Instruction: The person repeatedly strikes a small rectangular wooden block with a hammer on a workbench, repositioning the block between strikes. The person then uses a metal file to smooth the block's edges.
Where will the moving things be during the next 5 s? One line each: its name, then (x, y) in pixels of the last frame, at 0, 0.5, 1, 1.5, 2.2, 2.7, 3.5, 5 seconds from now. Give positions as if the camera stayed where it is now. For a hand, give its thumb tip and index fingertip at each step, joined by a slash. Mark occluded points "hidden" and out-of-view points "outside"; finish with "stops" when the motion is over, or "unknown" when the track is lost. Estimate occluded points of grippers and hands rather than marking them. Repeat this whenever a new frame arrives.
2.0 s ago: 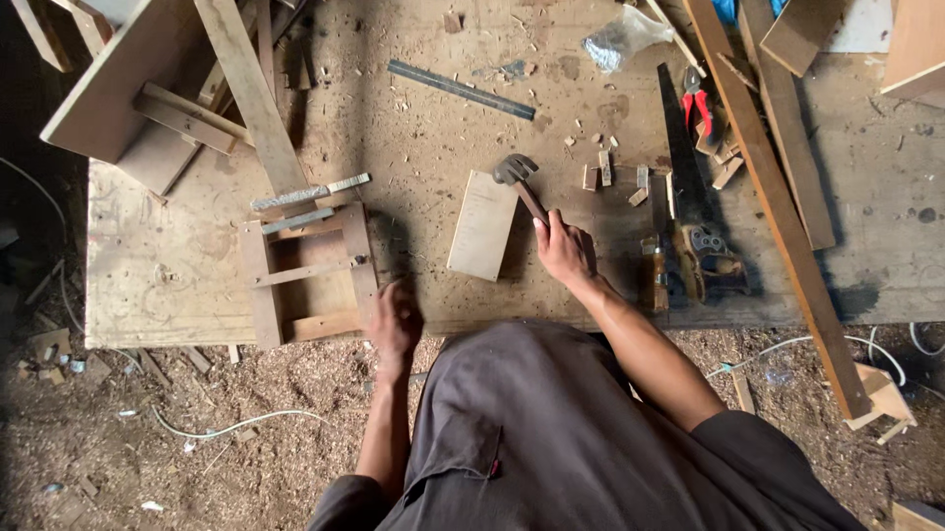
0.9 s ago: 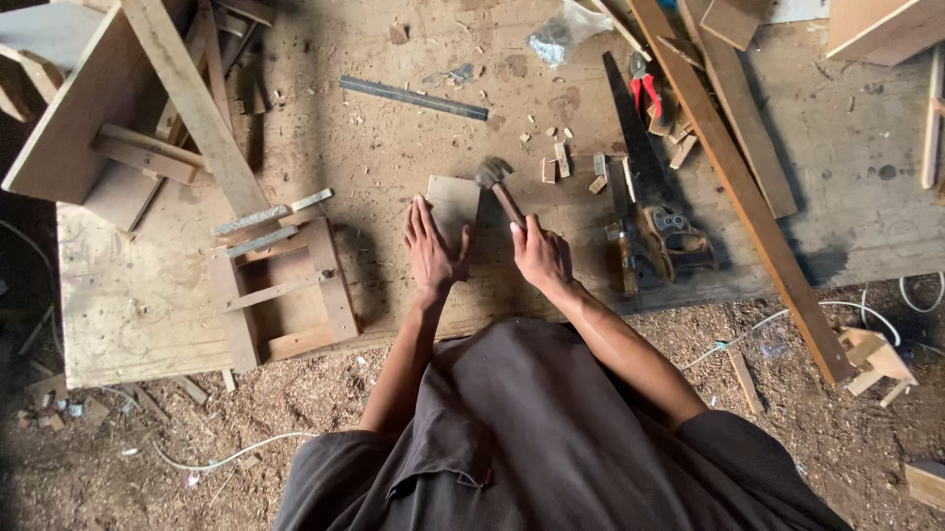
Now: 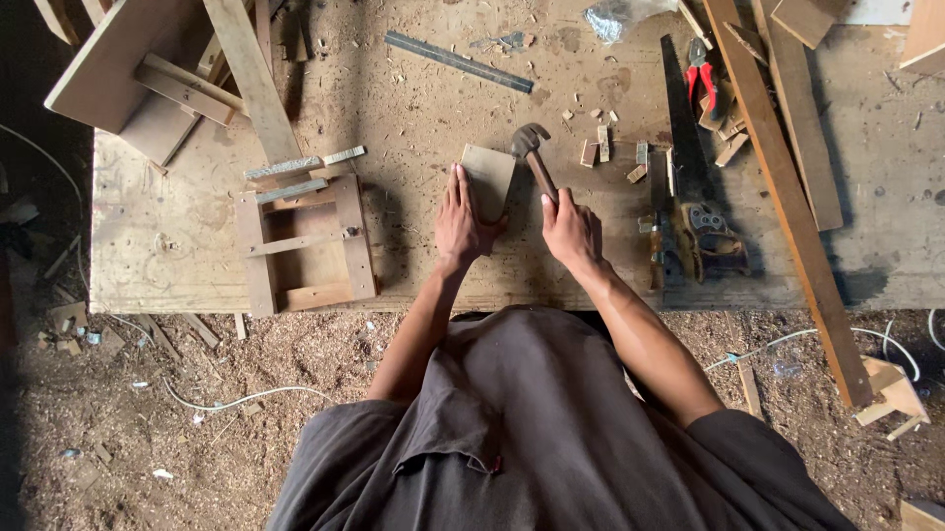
claw hammer with wooden handle: (542, 176) (546, 172) (526, 180) (517, 171) (580, 163) (574, 167) (583, 171) (560, 174)
rectangular wooden block: (481, 193) (481, 196) (481, 199) (496, 201) (508, 191) (524, 195) (507, 190) (503, 195)
left hand: (507, 220)/(454, 165) (508, 222)/(454, 169) (459, 191)/(440, 162) (466, 193)/(420, 173) (530, 240)/(491, 200) (541, 242)/(508, 205) (513, 227)/(506, 220) (460, 187)/(449, 178)
right hand: (543, 197)/(555, 203) (546, 195)/(556, 203) (529, 199)/(542, 203) (522, 189)/(533, 196) (579, 184)/(589, 188) (575, 187)/(586, 189) (584, 192)/(596, 196) (511, 206)/(526, 187)

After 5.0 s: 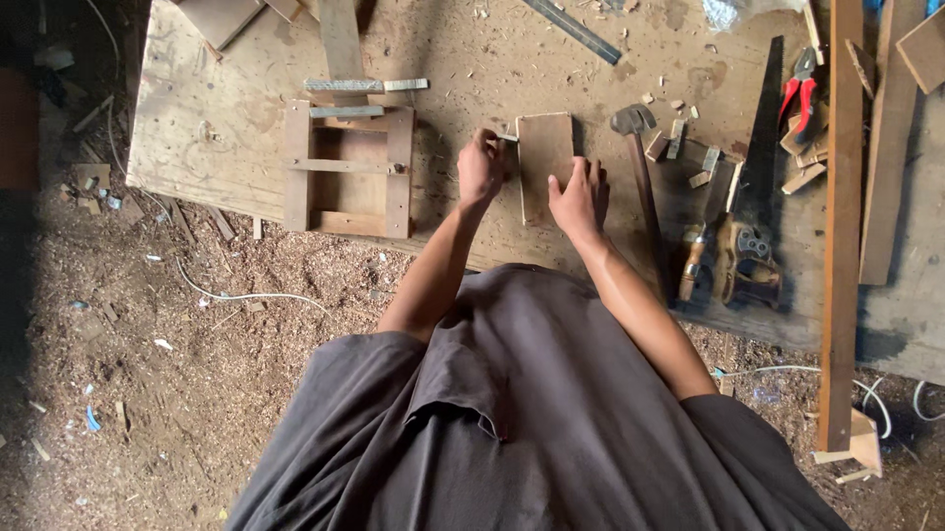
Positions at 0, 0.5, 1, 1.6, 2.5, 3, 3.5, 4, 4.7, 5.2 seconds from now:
claw hammer with wooden handle: (642, 170) (642, 170) (642, 170) (642, 170) (642, 170) (642, 170) (642, 170) (601, 135) (595, 124) (598, 115)
rectangular wooden block: (546, 167) (521, 170) (521, 170) (521, 170) (546, 139) (535, 139) (535, 140) (534, 136) (524, 147) (523, 137)
small wood scrap with nail: (506, 137) (398, 145) (217, 172) (213, 149) (205, 103) stops
left hand: (503, 146)/(494, 133) (431, 149)/(426, 143) (288, 159)/(283, 157) (325, 169)/(312, 164) (532, 183)/(526, 173) (509, 193)/(509, 187) (519, 182)/(509, 170) (568, 172)/(511, 117) (537, 173)/(486, 139) (522, 141)/(509, 133)
right hand: (551, 180)/(573, 165) (443, 161)/(443, 142) (310, 170)/(293, 147) (354, 176)/(343, 147) (558, 183)/(572, 164) (550, 192)/(558, 188) (555, 185)/(564, 178) (594, 147)/(608, 144) (593, 139)/(604, 146) (594, 129)/(600, 132)

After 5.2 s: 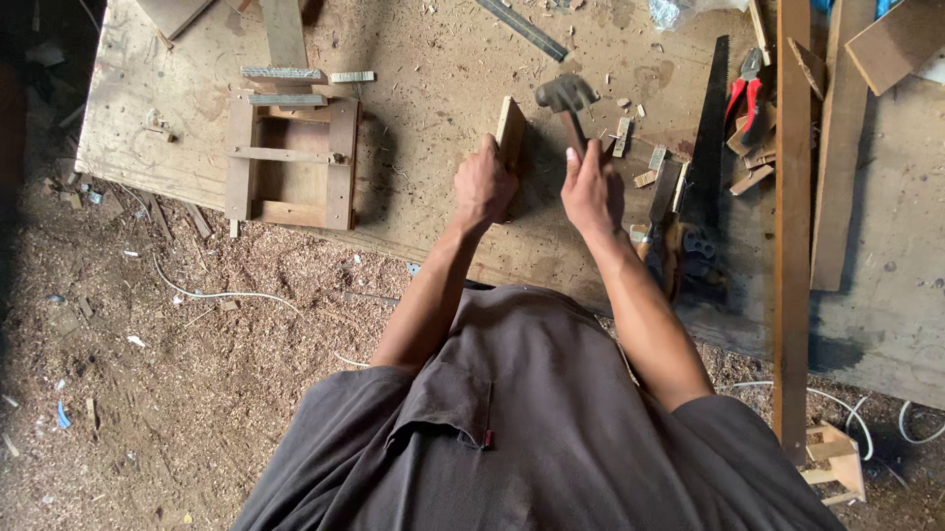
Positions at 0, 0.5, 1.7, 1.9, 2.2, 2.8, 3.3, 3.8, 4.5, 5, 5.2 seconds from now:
claw hammer with wooden handle: (576, 137) (562, 151) (590, 148) (588, 147) (574, 158) (580, 154) (578, 158) (567, 173) stops
rectangular wooden block: (503, 156) (507, 160) (494, 168) (483, 172) (487, 169) (484, 174) (483, 177) (481, 175) (478, 184) (482, 196) (482, 196)
left hand: (502, 161)/(490, 153) (511, 165)/(493, 154) (492, 187)/(483, 186) (491, 173)/(480, 173) (510, 178)/(478, 174) (507, 182)/(478, 182) (495, 177)/(488, 170) (497, 177)/(493, 173) (499, 204)/(493, 173) (509, 238)/(495, 187) (530, 244)/(511, 179)
right hand: (571, 151)/(578, 153) (562, 164)/(580, 149) (587, 160)/(593, 172) (585, 160)/(593, 170) (572, 172)/(582, 172) (579, 171)/(589, 168) (577, 173)/(585, 179) (568, 183)/(577, 177) (571, 182)/(581, 183) (561, 187)/(573, 194) (562, 182)/(574, 193)

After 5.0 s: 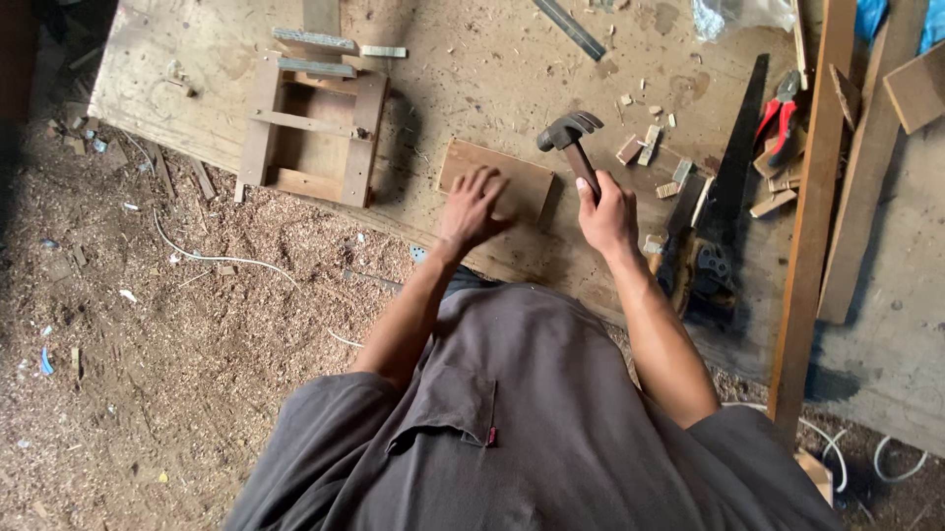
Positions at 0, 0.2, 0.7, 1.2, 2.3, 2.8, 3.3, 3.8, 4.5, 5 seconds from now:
claw hammer with wooden handle: (582, 167) (585, 161) (616, 166) (603, 159) (590, 165) (577, 168) (588, 156) (574, 157) (580, 166) (582, 168)
rectangular wooden block: (496, 180) (497, 180) (485, 166) (475, 133) (485, 149) (482, 119) (474, 117) (462, 121) (468, 160) (492, 168)
left hand: (521, 226)/(511, 172) (541, 233)/(528, 164) (503, 236)/(531, 222) (488, 180)/(476, 129) (486, 159)/(454, 104) (482, 100)/(440, 82) (458, 96)/(415, 76) (439, 96)/(381, 81) (469, 169)/(399, 115) (498, 205)/(490, 172)
right hand: (580, 178)/(592, 186) (583, 173)/(593, 186) (608, 178)/(618, 193) (597, 172)/(604, 184) (587, 178)/(596, 186) (578, 181)/(586, 178) (584, 167)/(590, 169) (570, 169)/(582, 170) (577, 181)/(587, 185) (581, 182)/(591, 191)

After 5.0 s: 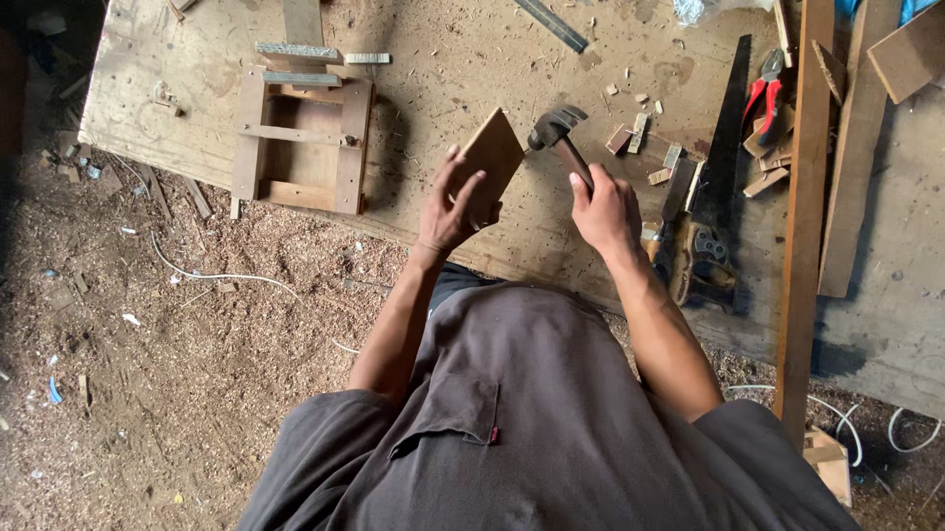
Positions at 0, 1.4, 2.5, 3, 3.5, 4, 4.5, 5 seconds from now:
claw hammer with wooden handle: (574, 162) (578, 171) (571, 183) (575, 178) (594, 169) (615, 171) (603, 143) (587, 153)
rectangular wooden block: (486, 167) (506, 172) (486, 173) (487, 170) (487, 167) (498, 166) stops
left hand: (494, 204)/(484, 171) (502, 215)/(520, 195) (452, 153)/(439, 140) (456, 154)/(432, 123) (452, 151)/(438, 127) (483, 208)/(440, 148) (505, 200)/(488, 147) (505, 204)/(488, 146)
right hand: (574, 176)/(585, 185) (577, 182)/(585, 188) (575, 192)/(583, 180) (579, 186)/(584, 182) (595, 181)/(605, 183) (614, 184)/(622, 195) (597, 144)/(594, 160) (584, 153)/(583, 169)

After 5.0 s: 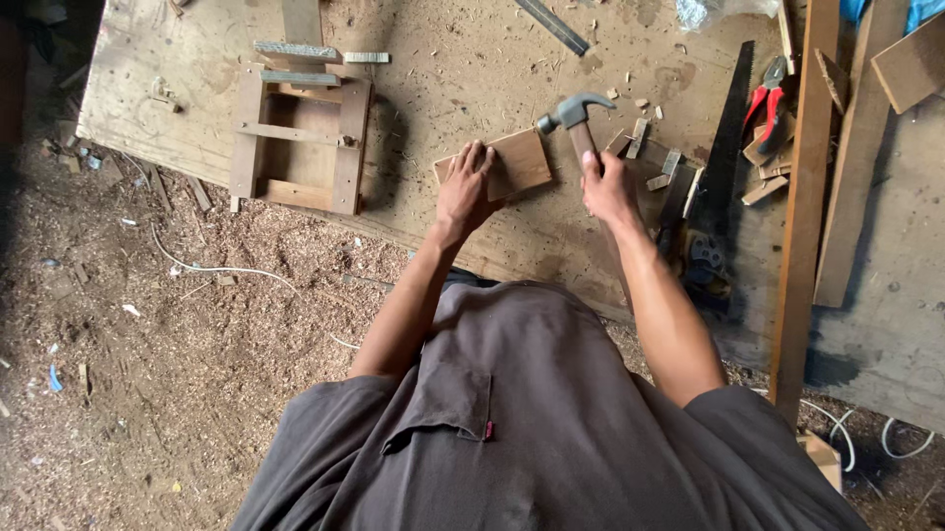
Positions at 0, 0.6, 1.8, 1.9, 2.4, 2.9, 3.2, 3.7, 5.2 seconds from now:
claw hammer with wooden handle: (588, 153) (605, 185) (590, 161) (596, 162) (586, 163) (583, 167) (580, 169) (581, 178) (600, 200)
left hand: (504, 202)/(489, 143) (496, 202)/(479, 140) (511, 187)/(468, 128) (511, 186)/(469, 127) (516, 183)/(470, 125) (516, 183)/(472, 127) (514, 181)/(468, 126) (490, 198)/(474, 127) (490, 190)/(502, 134)
right hand: (586, 153)/(584, 170) (605, 186)/(596, 202) (586, 165)/(578, 181) (588, 161)/(579, 179) (580, 163)/(574, 182) (583, 167)/(575, 185) (576, 168)/(568, 189) (578, 191)/(588, 196) (591, 210)/(593, 219)

